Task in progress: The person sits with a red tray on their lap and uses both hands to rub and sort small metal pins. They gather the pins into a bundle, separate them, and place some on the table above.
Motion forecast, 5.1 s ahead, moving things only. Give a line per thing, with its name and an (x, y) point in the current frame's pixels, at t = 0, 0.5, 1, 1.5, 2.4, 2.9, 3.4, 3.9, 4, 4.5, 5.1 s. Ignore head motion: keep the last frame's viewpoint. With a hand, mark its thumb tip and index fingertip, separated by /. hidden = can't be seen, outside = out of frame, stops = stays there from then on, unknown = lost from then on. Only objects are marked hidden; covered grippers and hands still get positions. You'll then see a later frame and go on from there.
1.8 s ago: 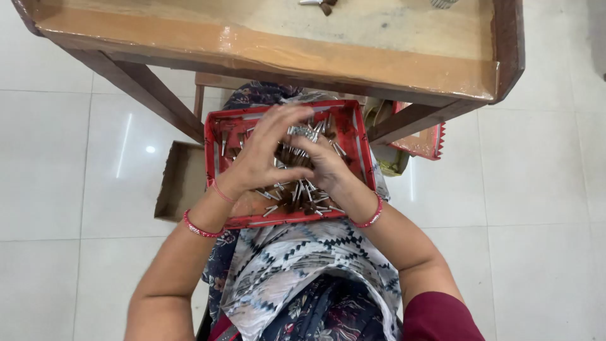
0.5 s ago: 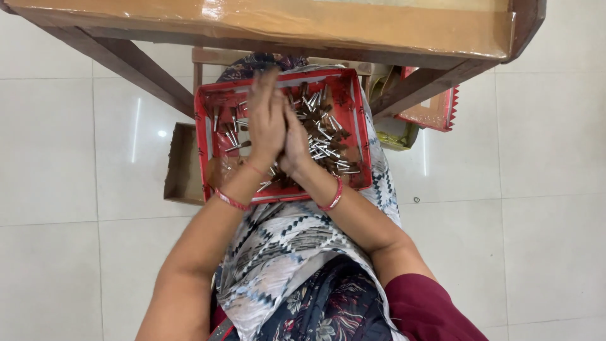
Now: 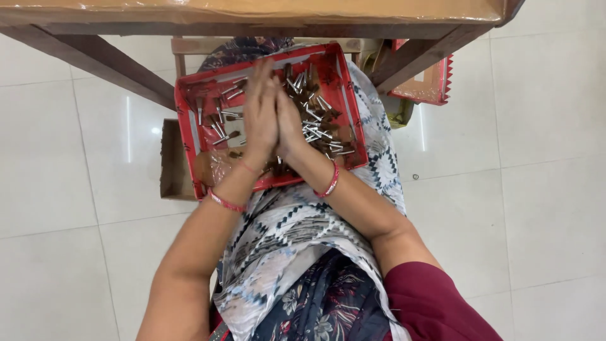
left hand: (270, 80)/(270, 59) (269, 78)/(268, 55) (275, 82)/(276, 61) (281, 79)/(282, 59) (286, 93)/(281, 66) (291, 88)/(286, 66) (295, 91)/(287, 68) (291, 88)/(282, 65) (280, 80)/(275, 60) (282, 81)/(278, 59) (271, 75)/(265, 50)
right hand: (279, 84)/(263, 82) (279, 84)/(270, 75) (287, 86)/(275, 77) (293, 87)/(277, 82) (290, 74)/(271, 65) (303, 78)/(284, 67) (301, 81)/(283, 69) (296, 83)/(277, 69) (294, 85)/(276, 82) (301, 88)/(282, 80) (277, 81)/(261, 80)

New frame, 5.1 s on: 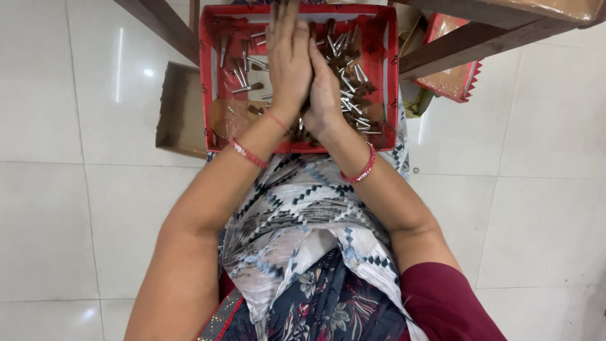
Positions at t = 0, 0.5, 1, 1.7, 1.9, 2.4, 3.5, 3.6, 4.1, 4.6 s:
bundle of metal-ferrule brush heads: hidden (304, 91) (307, 89) hidden hidden hidden hidden (324, 98) (318, 108) hidden
left hand: (314, 36)/(312, 6) (312, 28)/(308, 2) (307, 24)/(305, 0) (335, 53)/(334, 25) (342, 63)/(341, 33) (339, 59)/(337, 32) (338, 60)/(334, 30) (327, 47)/(322, 20) (320, 41)/(320, 15) (329, 40)/(329, 14)
right hand: (316, 45)/(296, 41) (314, 45)/(300, 37) (317, 47)/(306, 34) (344, 58)/(323, 44) (356, 54)/(334, 36) (350, 51)/(329, 31) (345, 55)/(326, 35) (330, 64)/(315, 53) (328, 64)/(313, 56) (340, 57)/(324, 44)

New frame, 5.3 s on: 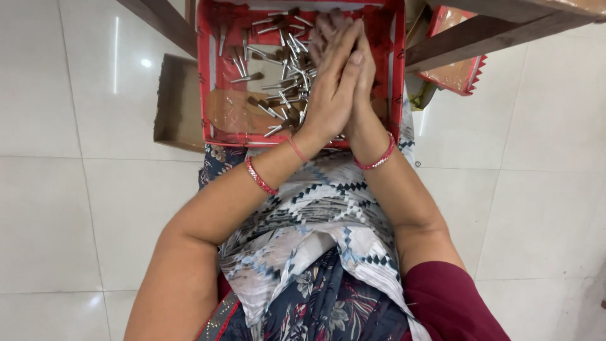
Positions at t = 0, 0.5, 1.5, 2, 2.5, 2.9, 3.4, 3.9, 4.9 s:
bundle of metal-ferrule brush heads: hidden hidden hidden hidden (307, 104) hidden hidden hidden (322, 104)
left hand: (348, 47)/(349, 14) (337, 36)/(339, 15) (321, 42)/(327, 12) (326, 41)/(330, 12) (318, 32)/(318, 4) (332, 58)/(334, 28) (331, 51)/(329, 22) (330, 48)/(329, 17) (329, 40)/(326, 11)
right hand: (335, 43)/(317, 28) (343, 40)/(324, 20) (327, 54)/(308, 40) (324, 53)/(308, 43) (319, 59)/(305, 49) (336, 54)/(323, 31) (331, 55)/(316, 42) (337, 53)/(314, 44) (334, 58)/(315, 50)

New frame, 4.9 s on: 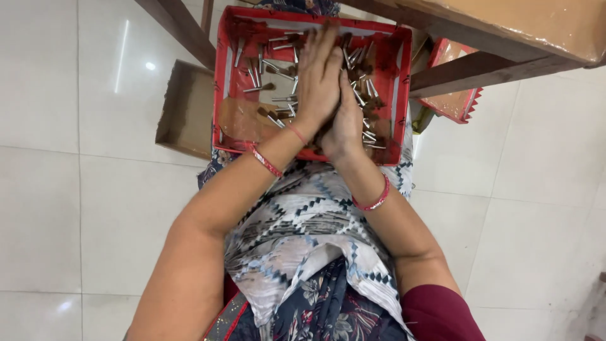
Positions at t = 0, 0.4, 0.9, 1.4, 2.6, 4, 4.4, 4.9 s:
left hand: (346, 58)/(345, 32) (364, 85)/(366, 56) (355, 79)/(356, 53) (348, 73)/(349, 47) (361, 81)/(365, 50) (366, 91)/(371, 64) (360, 86)/(361, 58) (350, 69)/(351, 44)
right hand: (347, 75)/(330, 66) (372, 80)/(354, 56) (365, 79)/(348, 55) (357, 73)/(334, 64) (374, 76)/(355, 49) (355, 87)/(334, 78) (367, 84)/(346, 61) (352, 80)/(329, 71)

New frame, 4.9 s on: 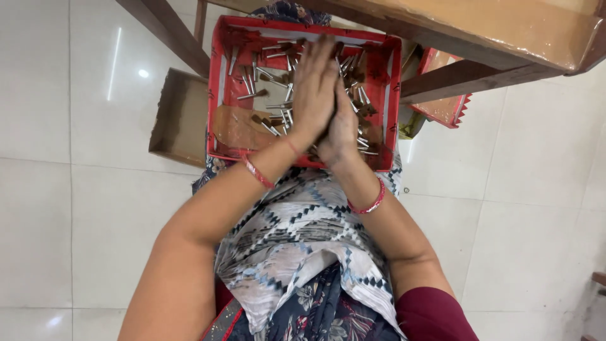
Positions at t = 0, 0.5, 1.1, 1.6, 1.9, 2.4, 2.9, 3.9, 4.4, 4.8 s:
left hand: (341, 73)/(341, 48) (333, 67)/(332, 45) (346, 74)/(348, 49) (346, 70)/(348, 42) (349, 74)/(351, 48) (350, 68)/(351, 41) (355, 79)/(355, 52) (358, 83)/(355, 53) (324, 63)/(333, 33) (307, 91)/(339, 51)
right hand: (343, 83)/(321, 75) (336, 86)/(322, 77) (348, 80)/(333, 62) (348, 87)/(336, 71) (352, 85)/(335, 68) (357, 87)/(340, 72) (364, 82)/(349, 60) (364, 76)/(345, 53) (345, 85)/(324, 74) (359, 100)/(334, 75)

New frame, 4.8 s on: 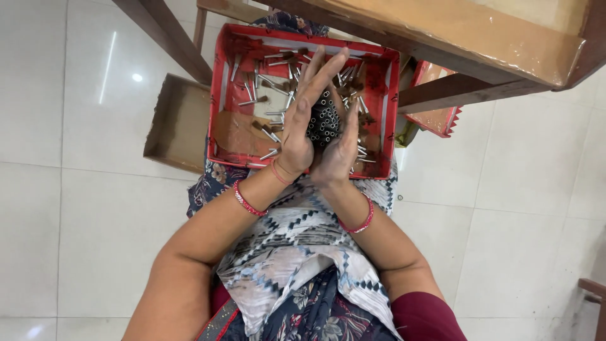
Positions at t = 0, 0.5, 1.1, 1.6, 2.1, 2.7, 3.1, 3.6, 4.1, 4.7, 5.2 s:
bundle of metal-ferrule brush heads: (324, 119) (327, 116) (330, 112) (314, 127) (317, 119) (314, 127) (307, 123) (304, 138) (301, 136) (316, 130) (308, 129)
left hand: (306, 102)/(337, 64) (335, 102)/(344, 72) (329, 89)/(338, 62) (301, 100)/(319, 63) (302, 114)/(308, 96) (305, 130)/(334, 99) (294, 107)/(301, 65) (304, 128)/(329, 95) (283, 98)/(295, 61) (307, 134)/(320, 100) (300, 131)/(321, 89)
right hand: (356, 110)/(332, 86) (346, 108)/(329, 90) (341, 94)/(316, 78) (319, 105)/(308, 96) (306, 120)/(313, 98) (309, 131)/(337, 84) (303, 130)/(308, 95) (312, 138)/(303, 113) (299, 138)/(297, 116) (307, 132)/(333, 89) (309, 128)/(327, 88)

